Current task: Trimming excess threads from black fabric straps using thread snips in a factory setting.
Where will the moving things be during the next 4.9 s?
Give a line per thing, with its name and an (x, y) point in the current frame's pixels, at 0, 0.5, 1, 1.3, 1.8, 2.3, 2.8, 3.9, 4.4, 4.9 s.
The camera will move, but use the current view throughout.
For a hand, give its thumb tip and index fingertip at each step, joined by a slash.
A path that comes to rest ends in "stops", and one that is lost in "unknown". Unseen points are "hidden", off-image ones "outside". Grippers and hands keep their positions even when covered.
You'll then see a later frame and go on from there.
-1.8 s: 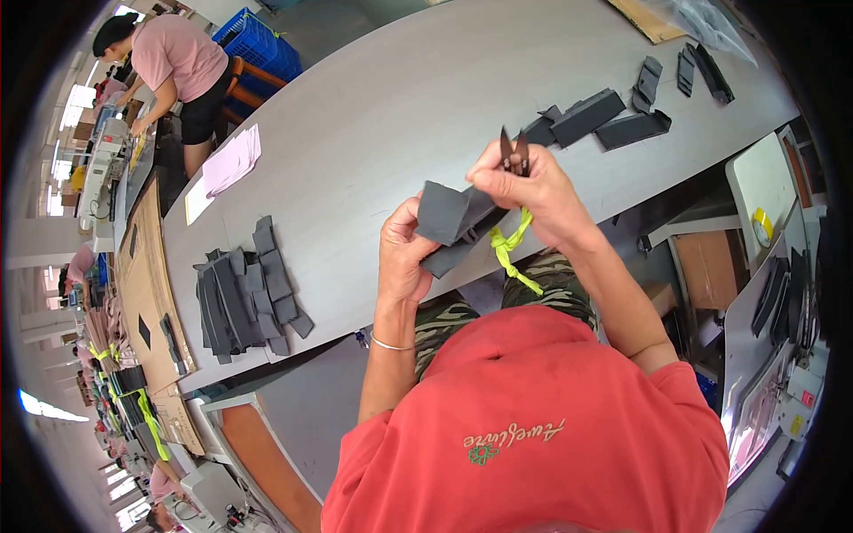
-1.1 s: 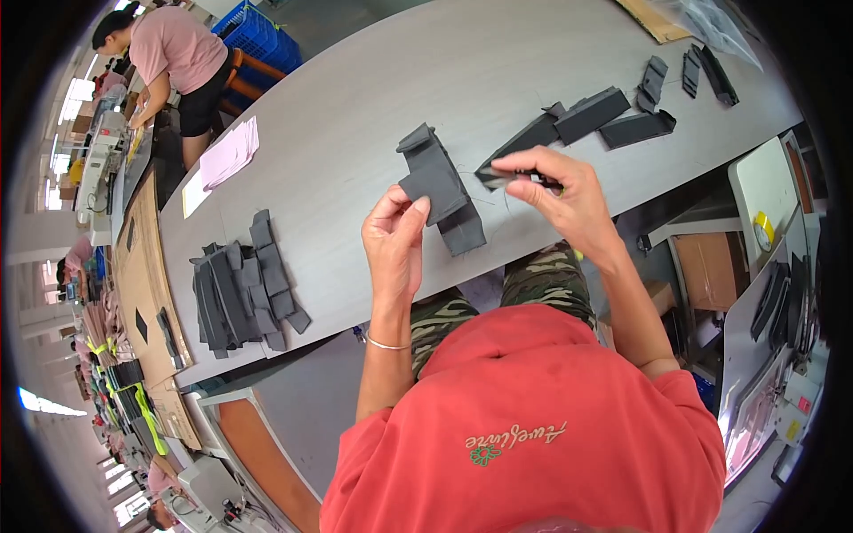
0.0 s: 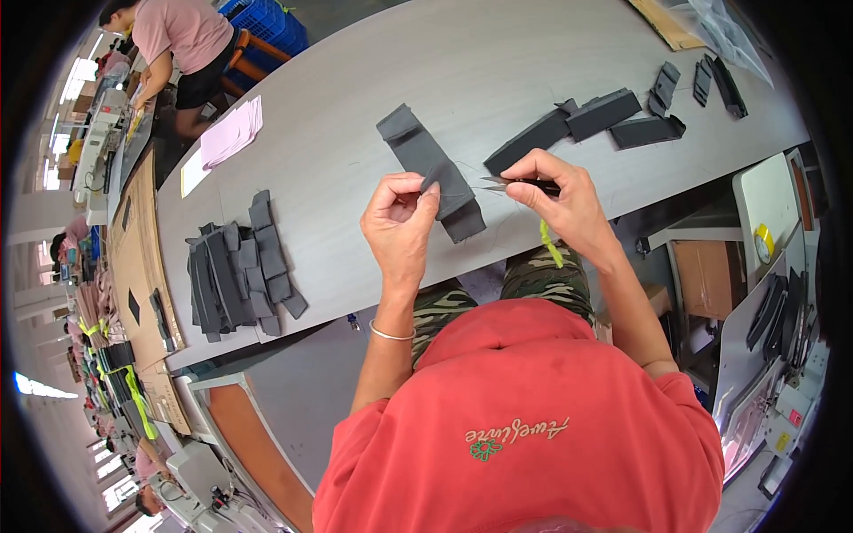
thread snips with neon yellow cord: (517, 185) (496, 189) (495, 191) (498, 195) (514, 180) (504, 172) (489, 224) (502, 174) (464, 188) (498, 164)
black fabric strap: (431, 173) (434, 171) (434, 169) (435, 174) (437, 180) (451, 196) (451, 191) (444, 184) (448, 175) (427, 170)
left hand: (434, 189)/(424, 188) (431, 191)/(421, 190) (431, 197)/(421, 195) (432, 197)/(422, 195) (433, 197)/(423, 196) (471, 214)/(431, 170) (452, 206)/(455, 190) (452, 203)/(449, 184) (464, 210)/(463, 195) (447, 212)/(435, 178)
right hand: (506, 191)/(508, 186) (492, 192)/(494, 193) (491, 194)/(494, 191) (491, 204)/(496, 193) (492, 196)/(498, 174) (477, 193)/(477, 183) (487, 225)/(464, 216) (490, 184)/(487, 172) (468, 192)/(464, 179) (481, 177)/(477, 157)

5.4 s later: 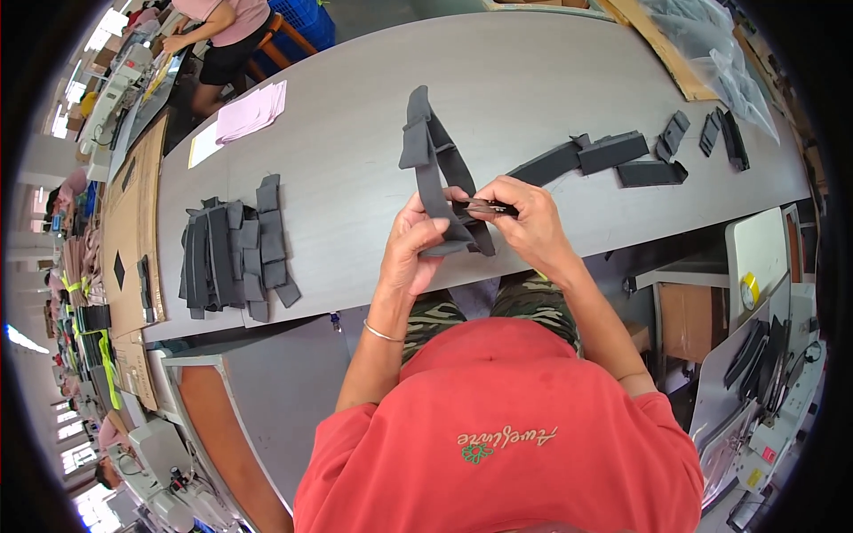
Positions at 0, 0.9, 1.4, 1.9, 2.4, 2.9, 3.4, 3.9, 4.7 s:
thread snips with neon yellow cord: (488, 207) (506, 224) (491, 225) (497, 223) (501, 199) (484, 176) (483, 178) (483, 236) (481, 237)
black fabric strap: (440, 173) (425, 175) (437, 203) (452, 193) (451, 210) (451, 210) (450, 212) (442, 221) (443, 220)
left hand: (443, 224)/(452, 193) (425, 217)/(435, 173) (439, 198)/(436, 163) (424, 187)/(421, 175) (467, 210)/(447, 201) (467, 212)/(448, 204) (466, 216)/(447, 205) (446, 219)/(443, 199) (448, 217)/(445, 199)
right hand: (483, 212)/(479, 205) (482, 228)/(480, 233) (466, 239)/(463, 214) (469, 226)/(471, 215) (486, 213)/(485, 189) (483, 182)/(480, 169) (483, 182)/(480, 172) (482, 241)/(481, 232) (483, 239)/(480, 232)

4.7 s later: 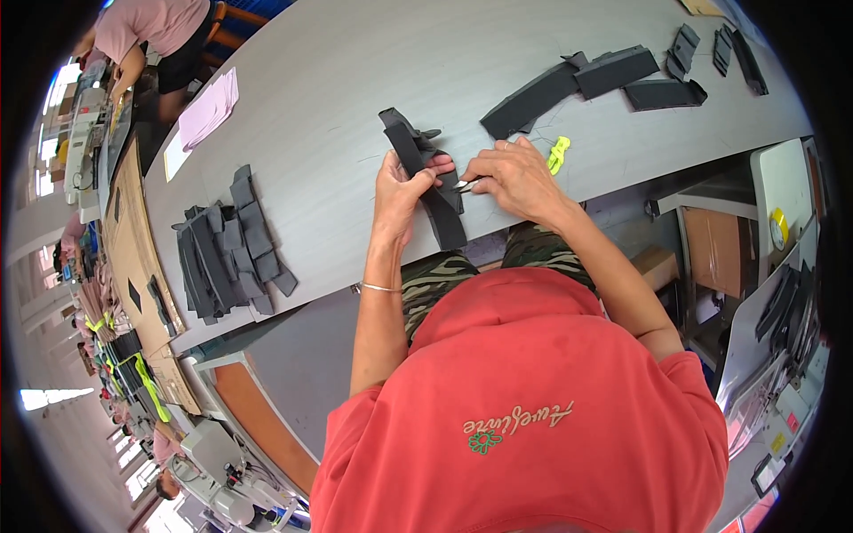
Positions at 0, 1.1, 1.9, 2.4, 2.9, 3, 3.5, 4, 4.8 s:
thread snips with neon yellow cord: (475, 184) (522, 153) (525, 149) (566, 155) (560, 143) (548, 129) (475, 88) (492, 76) (491, 92)
black fabric strap: (424, 176) (422, 215) (208, 263) stops
black fabric strap: (529, 100) (529, 100) (529, 100) (540, 87) (435, 122) (433, 131) (432, 148) (449, 155) (448, 156)
black fabric strap: (616, 71) (616, 71) (616, 71) (616, 71) (500, 45) (506, 67) stops
dark gray looped fabric strap: (681, 51) (681, 51) (681, 51) (681, 51) (602, 23) stops
dark gray looped fabric strap: (721, 52) (721, 52) (721, 52) (721, 52) (680, 32) stops
left hand: (431, 169)/(426, 148) (422, 216)/(423, 166) (264, 164)/(256, 144) (527, 112)/(513, 77) (456, 133)/(441, 127) (452, 145)/(436, 134) (452, 164)/(436, 147) (471, 177)/(454, 150) (469, 179)/(453, 148)
right hand: (477, 186)/(472, 178) (510, 165)/(505, 148) (514, 158)/(512, 139) (555, 158)/(555, 143) (544, 146)/(547, 129) (536, 134)/(538, 114) (477, 92)/(469, 75) (487, 81)/(485, 73) (488, 100)/(489, 88)

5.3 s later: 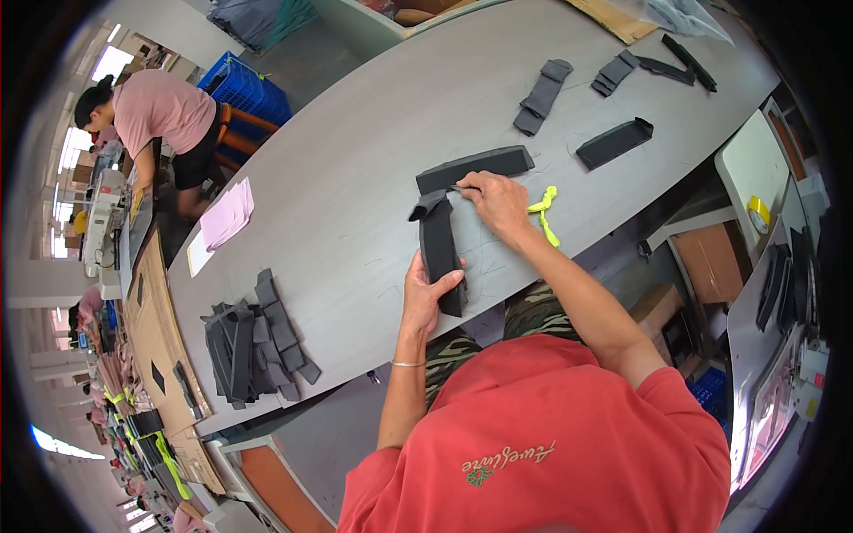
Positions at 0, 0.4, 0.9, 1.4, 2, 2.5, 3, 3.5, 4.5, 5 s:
thread snips with neon yellow cord: (465, 188) (478, 204) (463, 216) (458, 226) (450, 241) (447, 244) (456, 263) (442, 283) (473, 264) (470, 263)
black fabric strap: (440, 252) (434, 260) (442, 262) (434, 261) (440, 267) (444, 272) (420, 258) (421, 262) (398, 258) (396, 254)
left hand: (463, 273)/(445, 245) (443, 279)/(436, 244) (460, 287)/(447, 250) (455, 288)/(445, 253) (457, 298)/(451, 258) (453, 304)/(453, 268) (449, 296)/(438, 257) (449, 297)/(441, 274) (420, 277)/(410, 256) (418, 273)/(407, 251)
right hand: (463, 193)/(463, 184) (467, 215)/(464, 202) (460, 223)/(457, 214) (458, 228)/(454, 220) (454, 247)/(443, 236) (454, 241)/(444, 236) (460, 266)/(448, 257) (450, 280)/(443, 274) (471, 274)/(463, 265) (469, 272)/(461, 261)

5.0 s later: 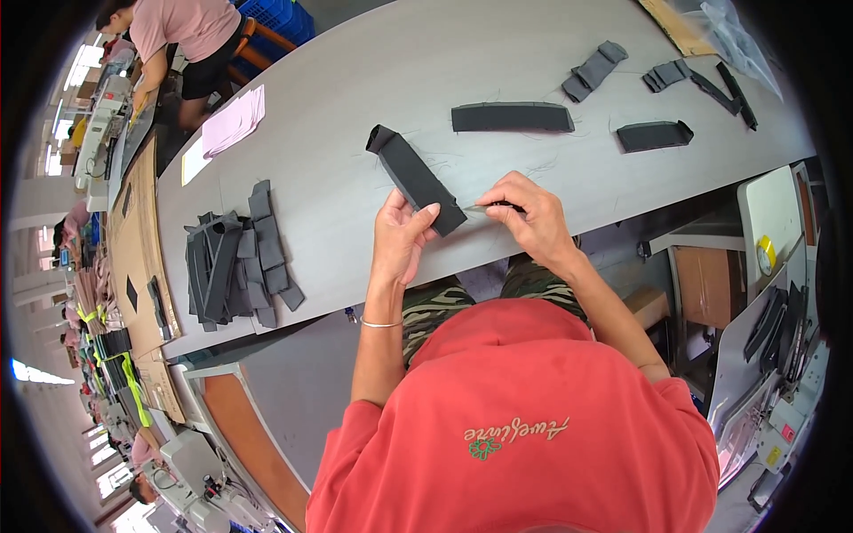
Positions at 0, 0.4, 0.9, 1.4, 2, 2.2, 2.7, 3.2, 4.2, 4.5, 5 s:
thread snips with neon yellow cord: (493, 205) (482, 204) (507, 179) (509, 184) (513, 184) (511, 184) (514, 183) (526, 182) (515, 209) (506, 237) (544, 216)
black fabric strap: (416, 180) (423, 175) (448, 179) (474, 169) (477, 169) (475, 169) (478, 168) (477, 170) (473, 197) (465, 223) (494, 264)
left hand: (434, 205)/(426, 180) (447, 204)/(437, 181) (454, 209)/(438, 178) unknown
right hand: (489, 215)/(483, 202) (481, 208)/(481, 199) (489, 182)/(490, 191) (509, 189)/(511, 181) (512, 187)/(515, 180) (511, 187)/(514, 180) (510, 187)/(513, 180) (512, 177)/(516, 174) (497, 210)/(496, 221) (488, 247)/(486, 256) (524, 220)/(528, 206)

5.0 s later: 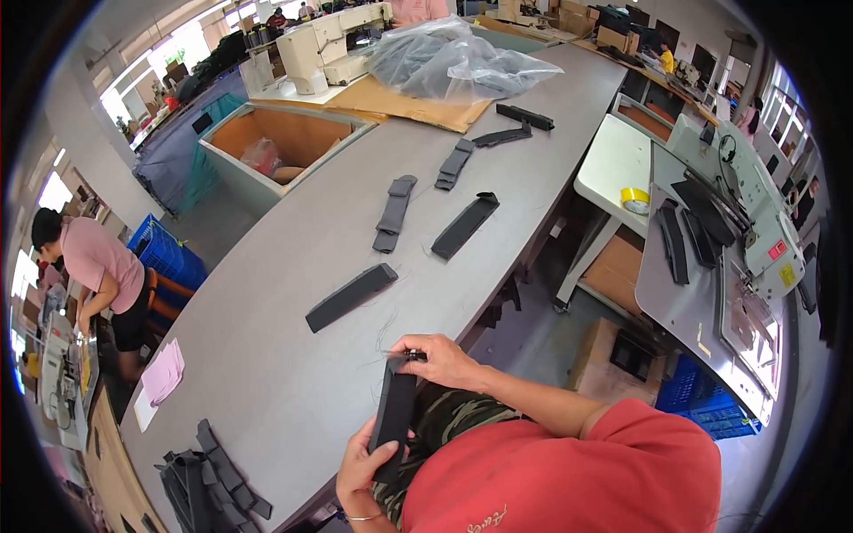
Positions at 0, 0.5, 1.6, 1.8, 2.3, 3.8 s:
thread snips with neon yellow cord: (411, 356) (429, 329) (393, 409) (404, 386) (377, 362) (358, 331)
black fabric strap: (393, 416) (366, 348) (318, 381) (317, 369) (320, 376) (337, 373)
left hand: (397, 445)/(393, 409) (384, 392)/(368, 349) (335, 390)/(326, 364) (337, 384)/(332, 356) (344, 391)/(338, 383) (351, 400)/(356, 389)
right hand: (396, 370)/(395, 357) (410, 343)/(412, 336) (384, 418)/(376, 410) (393, 405)/(379, 388) (370, 373)/(360, 360) (360, 332)/(354, 324)

